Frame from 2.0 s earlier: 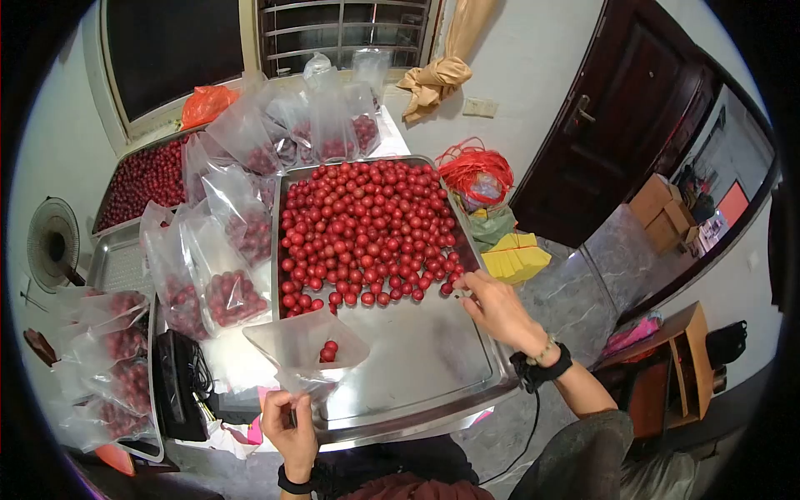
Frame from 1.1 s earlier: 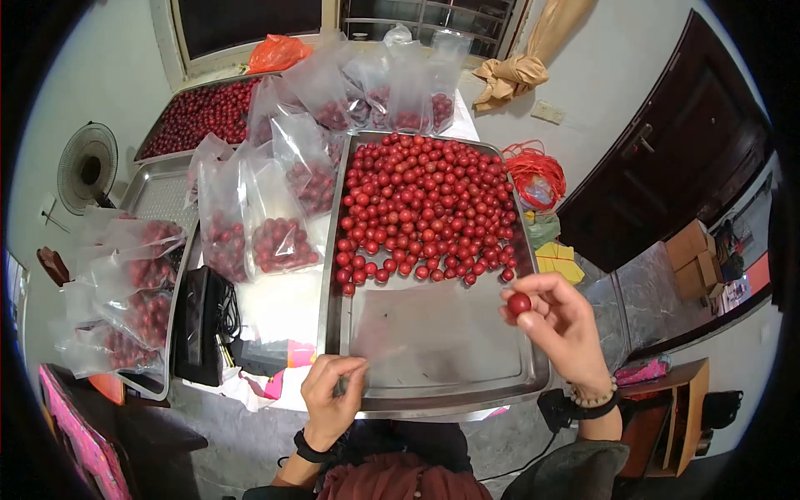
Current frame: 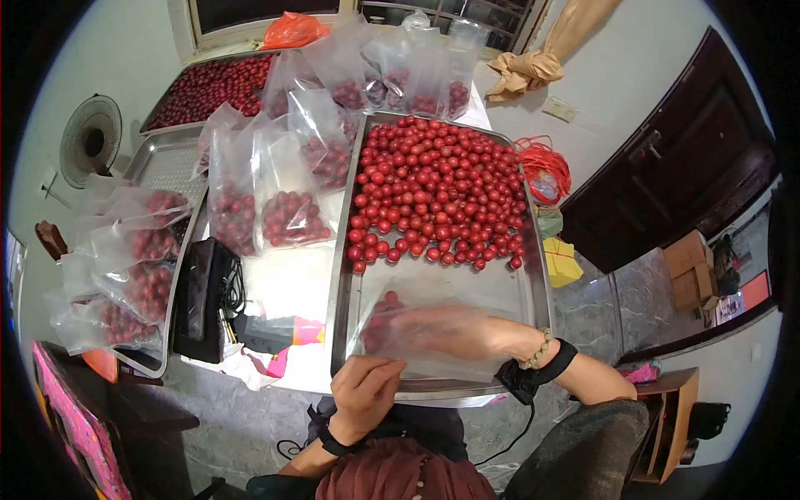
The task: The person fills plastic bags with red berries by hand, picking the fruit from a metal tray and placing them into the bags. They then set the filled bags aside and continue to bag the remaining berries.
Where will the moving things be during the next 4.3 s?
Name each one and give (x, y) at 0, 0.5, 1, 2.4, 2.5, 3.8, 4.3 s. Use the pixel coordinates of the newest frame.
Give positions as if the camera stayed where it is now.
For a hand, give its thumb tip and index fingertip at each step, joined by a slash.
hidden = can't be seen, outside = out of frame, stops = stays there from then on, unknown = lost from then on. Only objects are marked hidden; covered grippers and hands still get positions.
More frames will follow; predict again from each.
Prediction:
red berry: (515, 262) (515, 262) (516, 264) (536, 319) (527, 343) hidden hidden
right hand: (415, 344)/(392, 331) (519, 319)/(495, 319) (515, 270)/(522, 257) (541, 322)/(531, 308) (532, 342)/(521, 326) (468, 355)/(440, 345) (504, 254)/(501, 243)

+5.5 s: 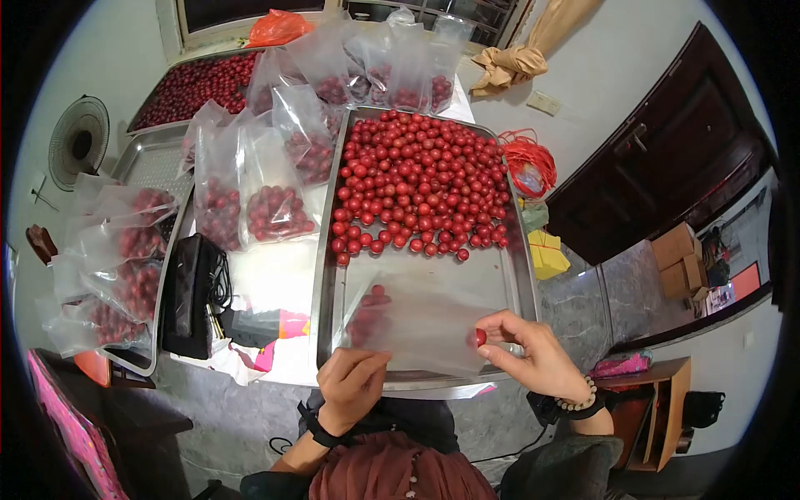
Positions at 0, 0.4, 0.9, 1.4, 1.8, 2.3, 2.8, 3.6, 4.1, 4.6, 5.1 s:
red berry: (478, 337) (434, 336) hidden hidden hidden hidden hidden hidden hidden hidden hidden
red berry: (462, 255) (462, 255) (462, 255) (462, 255) (462, 255) (478, 256) (481, 341) hidden hidden hidden hidden
right hand: (482, 352)/(477, 331) (441, 350)/(429, 337) (404, 326)/(395, 319) (511, 291)/(491, 298) (468, 260)/(472, 248) (480, 266)/(480, 253) (487, 356)/(476, 333) (397, 347)/(380, 331) (407, 349)/(378, 332) (492, 345)/(465, 348) (487, 239)/(497, 231)

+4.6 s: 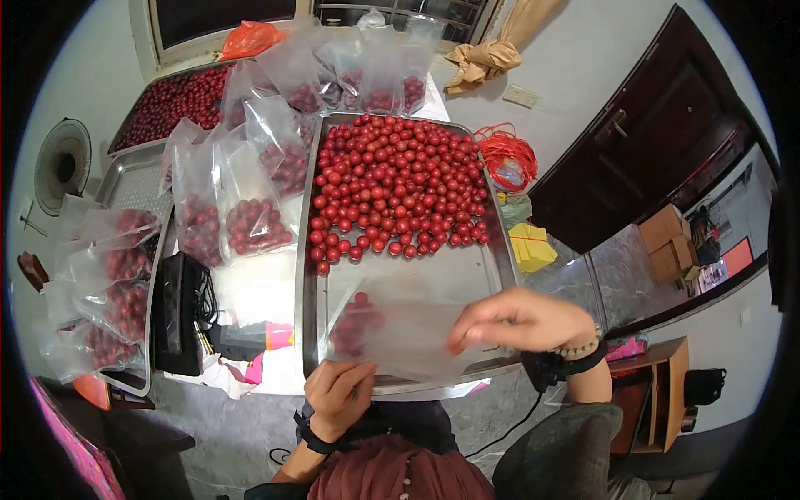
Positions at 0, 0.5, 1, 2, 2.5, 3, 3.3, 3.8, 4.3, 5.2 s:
clear plastic bag with red berries: (395, 335) (402, 332) (399, 333) (403, 338) (407, 336) (415, 332) (413, 336) (411, 337) (413, 340) (421, 336)
red berry: hidden (475, 233) (469, 236) (414, 328) (391, 320) hidden hidden hidden hidden hidden
left hand: (366, 369)/(368, 366) (366, 368)/(367, 366) (369, 368)/(369, 365) (389, 378)/(393, 372) (397, 379)/(402, 373) (393, 380)/(399, 371) (393, 381)/(399, 375) (394, 381)/(399, 376) (389, 378)/(392, 374) (393, 373)/(403, 368)
right hand: (472, 345)/(445, 349) (466, 237)/(475, 228) (464, 241)/(475, 234) (420, 329)/(408, 322) (404, 325)/(393, 313) (408, 333)/(405, 299) (404, 343)/(393, 307) (402, 351)/(390, 306) (466, 364)/(426, 335) (490, 244)/(492, 236)

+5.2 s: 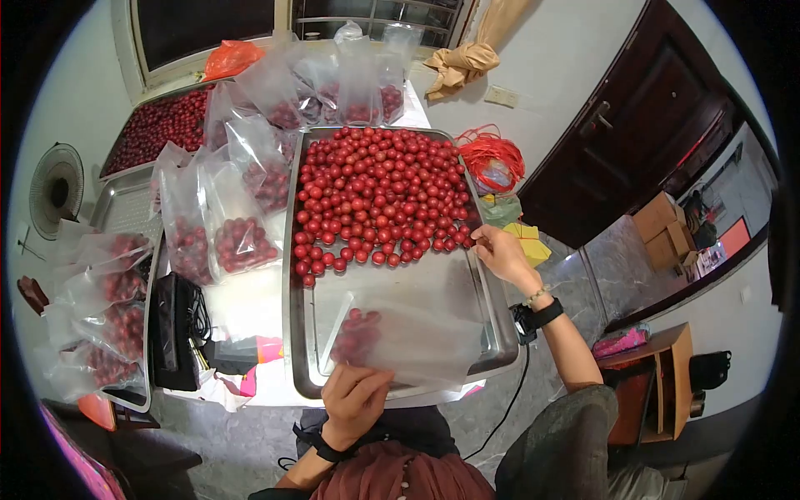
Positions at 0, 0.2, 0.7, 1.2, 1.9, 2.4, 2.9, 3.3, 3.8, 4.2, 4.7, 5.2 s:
clear plastic bag with red berries: (404, 343) (403, 343) (398, 342) (398, 341) (396, 341) (386, 346) (389, 347) (386, 341) (375, 337) stops
red berry: hidden hidden (470, 242) (461, 282) (492, 356) (429, 353) hidden hidden hidden hidden hidden hidden
red berry: hidden hidden hidden hidden hidden hidden hidden hidden hidden hidden (425, 233) (456, 335)
left hand: (380, 380)/(387, 375) (379, 380)/(386, 376) (382, 379)/(389, 374) (382, 380)/(388, 375) (383, 378)/(388, 373) (383, 385)/(391, 380) (383, 383)/(390, 379) (377, 382)/(384, 377) (365, 373)/(368, 367) (364, 375)/(371, 370) stops
right hand: (473, 247)/(475, 239) (467, 249)/(477, 238) (471, 242)/(479, 235) (468, 274)/(473, 261) (496, 362)/(479, 349) (434, 362)/(421, 338) (391, 345)/(377, 326) (387, 353)/(366, 311) (435, 332)/(405, 324) (434, 240)/(433, 228) (420, 244)/(423, 227) (462, 345)/(449, 324)

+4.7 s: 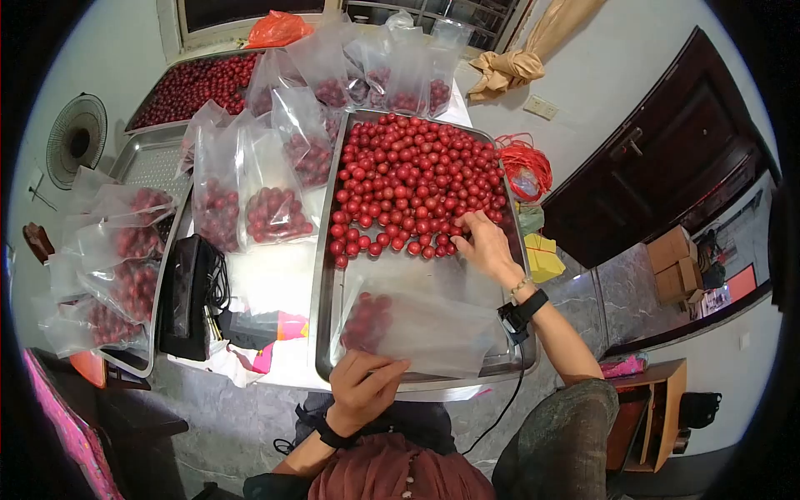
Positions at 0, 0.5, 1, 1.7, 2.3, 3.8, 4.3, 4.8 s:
red berry: (464, 230) (495, 333) (484, 349) (397, 339) hidden hidden hidden hidden
red berry: hidden hidden hidden hidden hidden (444, 246) (488, 355) (443, 363)
right hand: (457, 240)/(462, 224) (501, 344)/(490, 322) (491, 362)/(482, 341) (403, 352)/(390, 337) (445, 361)/(415, 338) (445, 253)/(451, 254) (493, 369)/(493, 352) (453, 370)/(446, 358)

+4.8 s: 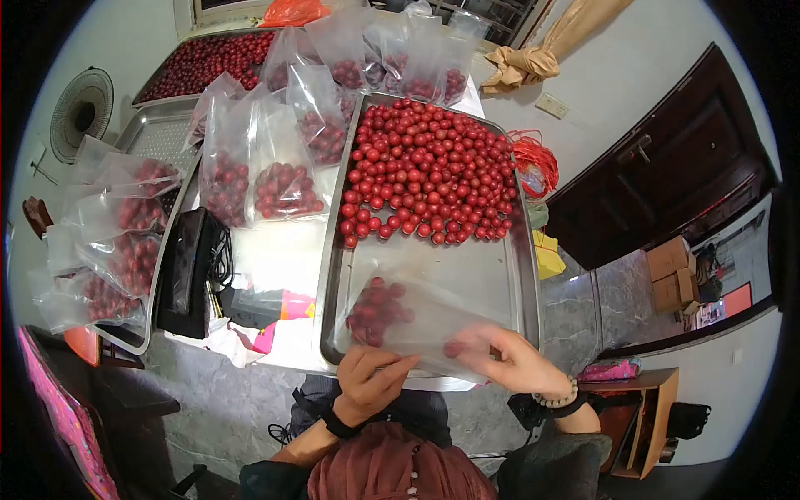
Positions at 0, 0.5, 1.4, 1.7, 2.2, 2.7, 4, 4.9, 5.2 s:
clear plastic bag with red berries: (421, 324) (421, 325) (418, 330) (399, 283) (370, 266) (367, 273) (412, 316) (414, 323) (415, 323)
red berry: hidden hidden hidden hidden hidden (457, 236) (470, 303) hidden hidden
left hand: (401, 360)/(411, 359) (402, 366)/(418, 364) (386, 352)/(390, 348) (356, 316)/(349, 311) (348, 304)/(339, 298) (343, 318)/(335, 317) (373, 344)/(377, 341) (382, 350)/(390, 348) (378, 347)/(382, 347)
right hand: (463, 357)/(456, 344) (411, 346)/(406, 330) (480, 381)/(458, 368) (499, 286)/(487, 263) (424, 288)/(406, 247) (460, 247)/(458, 229) (478, 328)/(471, 294) (402, 335)/(381, 323) (425, 347)/(395, 333)

